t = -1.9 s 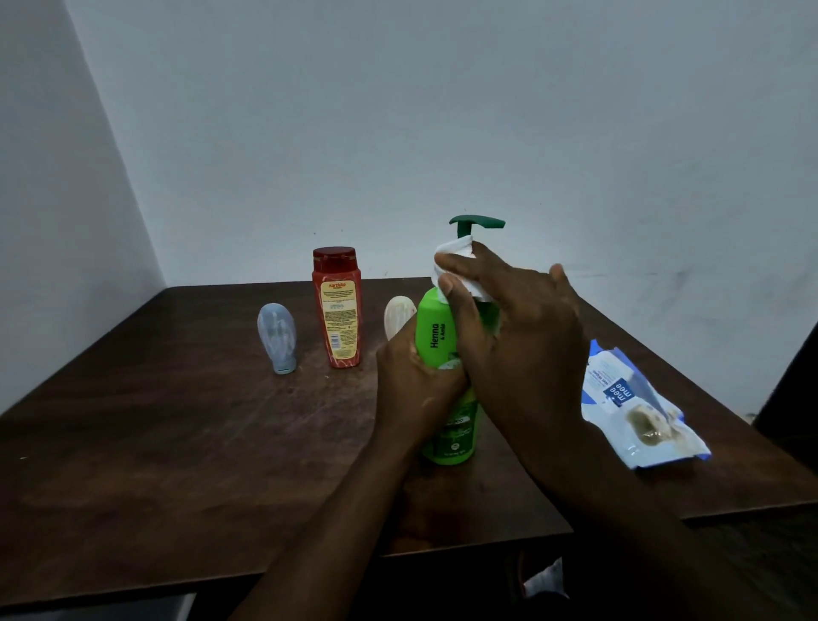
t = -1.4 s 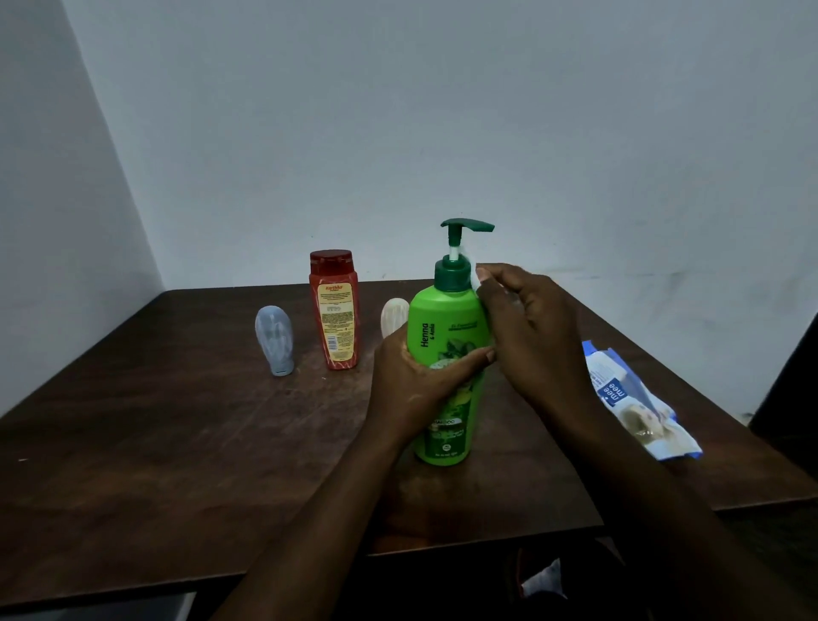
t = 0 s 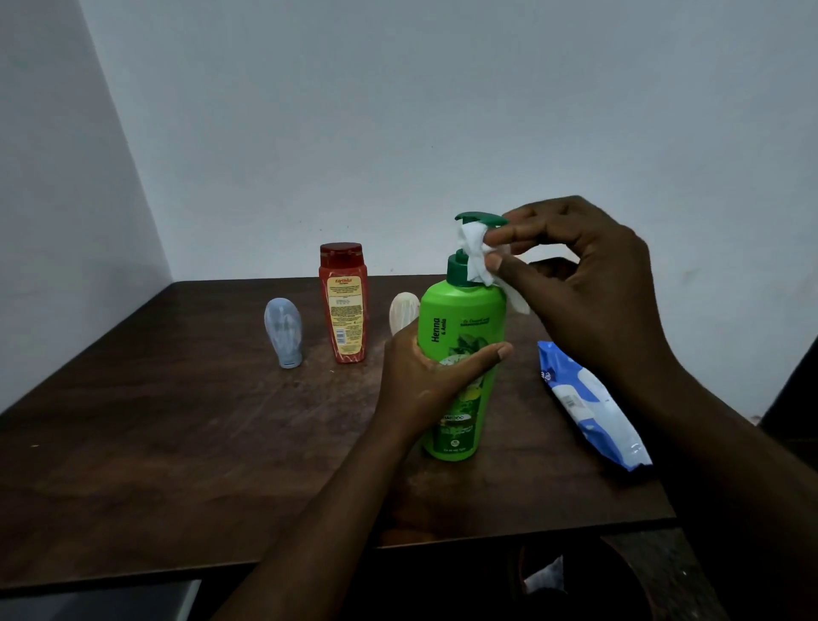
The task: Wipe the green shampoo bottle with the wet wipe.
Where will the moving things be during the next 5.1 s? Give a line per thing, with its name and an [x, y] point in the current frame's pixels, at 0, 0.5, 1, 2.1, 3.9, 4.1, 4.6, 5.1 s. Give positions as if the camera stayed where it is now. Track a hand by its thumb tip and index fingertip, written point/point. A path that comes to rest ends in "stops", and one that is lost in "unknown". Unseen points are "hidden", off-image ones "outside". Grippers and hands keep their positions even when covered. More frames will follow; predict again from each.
green shampoo pump bottle: [458, 356] [456, 356] [459, 354] [457, 356] hidden [459, 309] stops
white wet wipe: [486, 256] [462, 247] [471, 270] [487, 261] hidden [535, 351] [496, 327] [532, 333]
right hand: [495, 254]/[492, 238] [467, 263]/[470, 247] [508, 291]/[489, 278] [492, 281]/[501, 263] unknown

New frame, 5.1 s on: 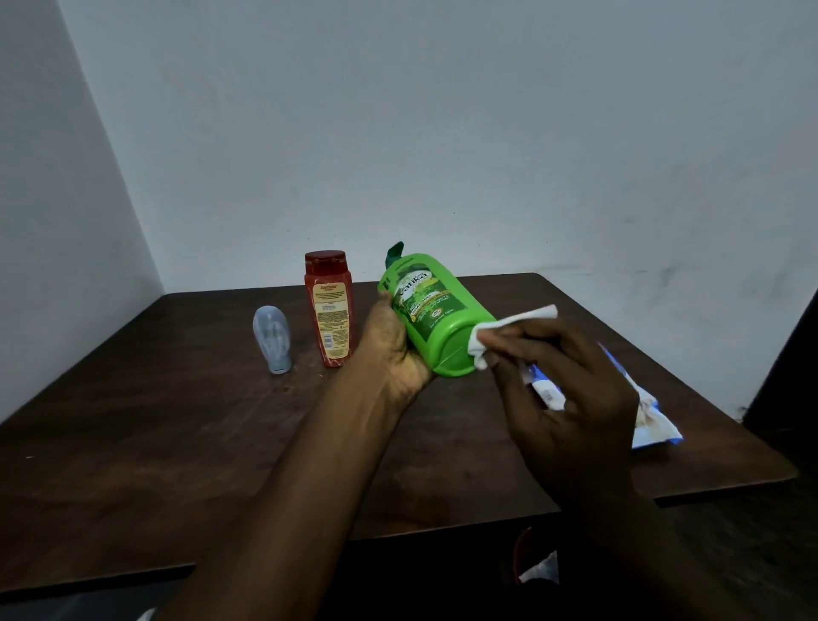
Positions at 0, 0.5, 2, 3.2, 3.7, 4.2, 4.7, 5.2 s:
green shampoo pump bottle: [432, 309] [423, 305] [482, 353] [420, 349] [431, 354] [432, 354] [436, 356] [439, 357]
white wet wipe: [498, 329] [492, 359] [534, 233] [477, 260] [470, 232] [449, 246] [437, 241] [436, 232]
left hand: [397, 284]/[449, 287] [384, 274]/[449, 290] [481, 336]/[492, 331] [421, 343]/[424, 326] [426, 352]/[431, 330] [429, 349]/[434, 332] [433, 350]/[437, 329] [435, 351]/[441, 334]
right hand: [504, 348]/[499, 331] [487, 373]/[487, 358] [539, 211]/[563, 209] [486, 260]/[484, 236] [469, 227]/[454, 209] [459, 258]/[457, 212] [441, 259]/[459, 206] [429, 242]/[504, 181]

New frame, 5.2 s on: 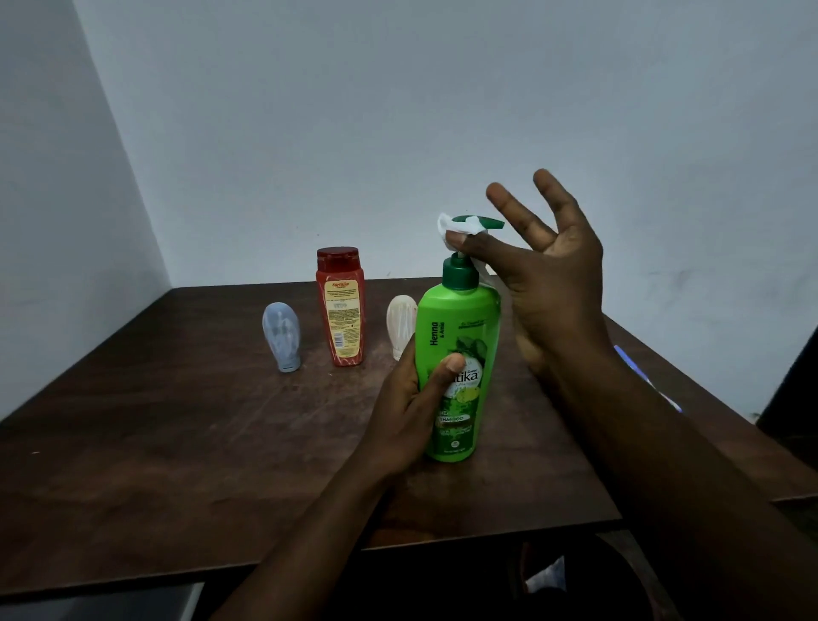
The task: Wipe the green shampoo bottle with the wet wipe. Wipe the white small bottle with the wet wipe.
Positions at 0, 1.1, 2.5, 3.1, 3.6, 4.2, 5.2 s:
green shampoo pump bottle: [456, 360] [456, 361] [471, 348] [473, 296] [471, 292] stops
white wet wipe: [459, 229] [453, 267] [506, 387] [500, 323] [497, 320] [497, 319] [447, 332]
left hand: [453, 354]/[458, 336] [454, 355]/[459, 338] [439, 378]/[436, 353] [450, 320]/[443, 308] [450, 317]/[441, 308] [450, 316]/[442, 306] [418, 336]/[391, 291]
right hand: [453, 240]/[531, 176] [476, 283]/[472, 266] [496, 386]/[503, 355] [493, 324]/[489, 306] [492, 320]/[492, 303] [492, 320]/[490, 302] [443, 323]/[443, 313]

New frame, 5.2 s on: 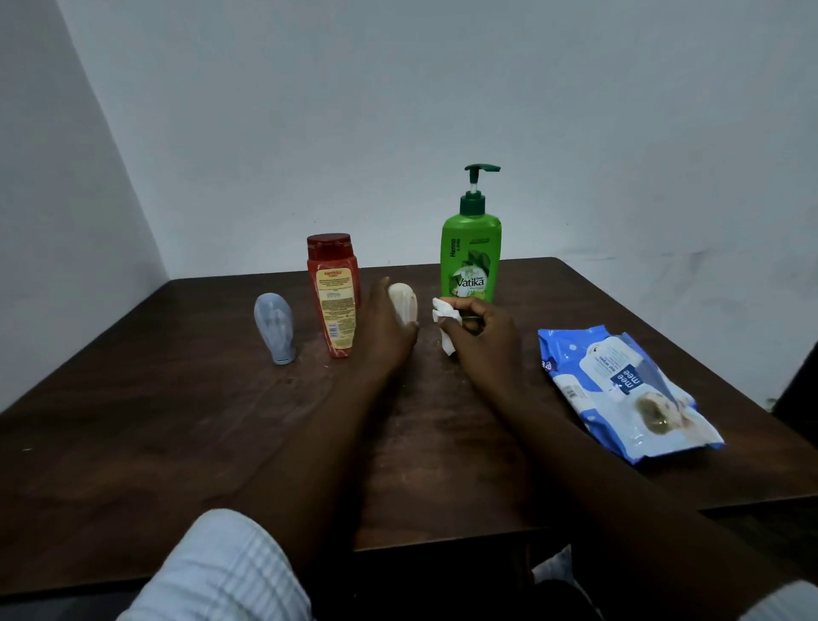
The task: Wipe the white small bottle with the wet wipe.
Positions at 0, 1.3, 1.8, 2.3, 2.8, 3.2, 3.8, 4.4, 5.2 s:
white wet wipe: [445, 320] [412, 337] [397, 390] [408, 354] [423, 344] [413, 343] [397, 379] [396, 325] [393, 381]
small white bottle: [403, 311] [394, 368] [391, 365] [392, 367] [393, 367] [391, 360] [379, 356] [392, 356] [381, 348]
left hand: [416, 325]/[387, 278] [420, 409]/[399, 335] [406, 419]/[395, 339] [404, 421]/[397, 340] [418, 408]/[403, 335] [421, 402]/[386, 332] [411, 398]/[371, 333] [413, 401]/[389, 333] [389, 391]/[390, 340]
right hand: [440, 311]/[440, 300] [417, 342]/[408, 320] [407, 398]/[387, 386] [426, 356]/[407, 337] [424, 340]/[418, 321] [416, 347]/[413, 327] [414, 384]/[397, 373] [406, 326]/[403, 309] [401, 376]/[390, 364]

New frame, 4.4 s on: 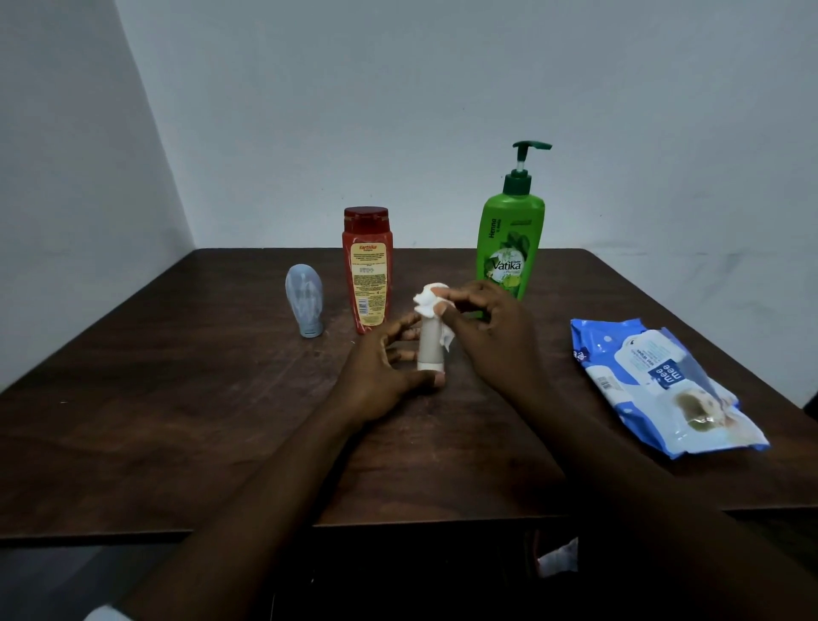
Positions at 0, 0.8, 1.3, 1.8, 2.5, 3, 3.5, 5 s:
white wet wipe: [432, 303] [425, 360] [424, 316] [427, 293] [428, 354] [439, 314] [453, 272] [481, 316]
small white bottle: [431, 333] [420, 323] [418, 324] [418, 325] [412, 316] [422, 319] [439, 328] [438, 326]
left hand: [445, 381]/[422, 311] [419, 370]/[424, 318] [411, 328]/[428, 312] [409, 331]/[422, 309] [401, 325]/[405, 300] [417, 330]/[418, 292] [428, 346]/[440, 300] [428, 343]/[406, 287]
right hand: [442, 305]/[439, 287] [434, 355]/[424, 342] [436, 311]/[429, 299] [436, 293]/[428, 279] [423, 350]/[420, 335] [437, 307]/[437, 291] [455, 267]/[454, 252] [483, 321]/[476, 305]

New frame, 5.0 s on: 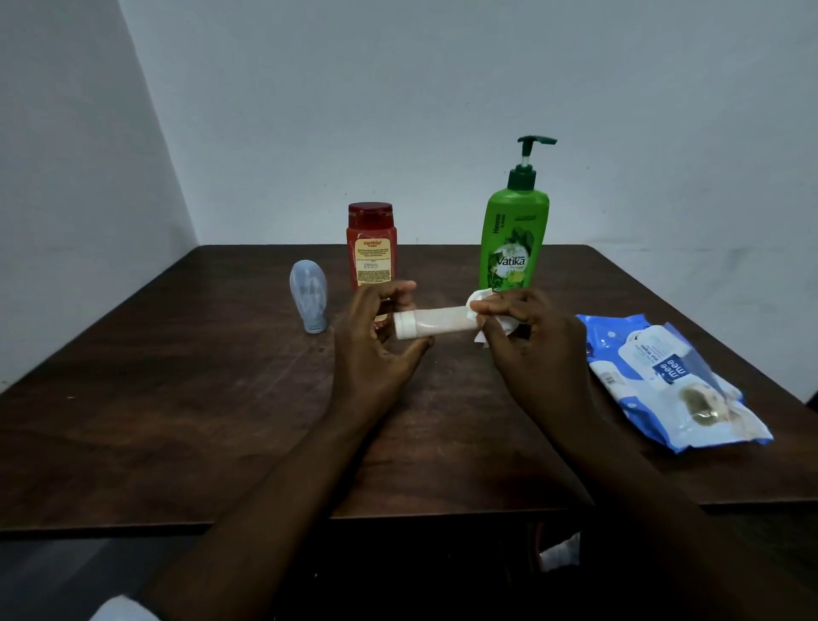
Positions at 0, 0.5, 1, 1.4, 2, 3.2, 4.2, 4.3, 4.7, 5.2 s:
white wet wipe: [486, 311] [430, 325] [433, 323] [421, 336] [428, 324] [434, 299] [479, 322] [479, 324] [470, 316] [468, 321]
small white bottle: [442, 321] [417, 334] [419, 334] hidden hidden [436, 356] [442, 350] stops
left hand: [433, 338]/[410, 283] [449, 340]/[409, 272] [451, 340]/[390, 263] [441, 351]/[417, 289] [441, 340]/[422, 298] [429, 337]/[431, 292] [440, 352]/[425, 284] [437, 348]/[425, 288] [442, 358]/[437, 312] [445, 367]/[440, 324]
right hand: [488, 316]/[480, 300] [450, 343]/[429, 311] [439, 331]/[427, 296] [440, 350]/[420, 319] [447, 344]/[429, 304] [431, 330]/[426, 310] [481, 305]/[474, 320] [492, 313]/[477, 317] [478, 320]/[471, 301] [475, 334]/[469, 313]

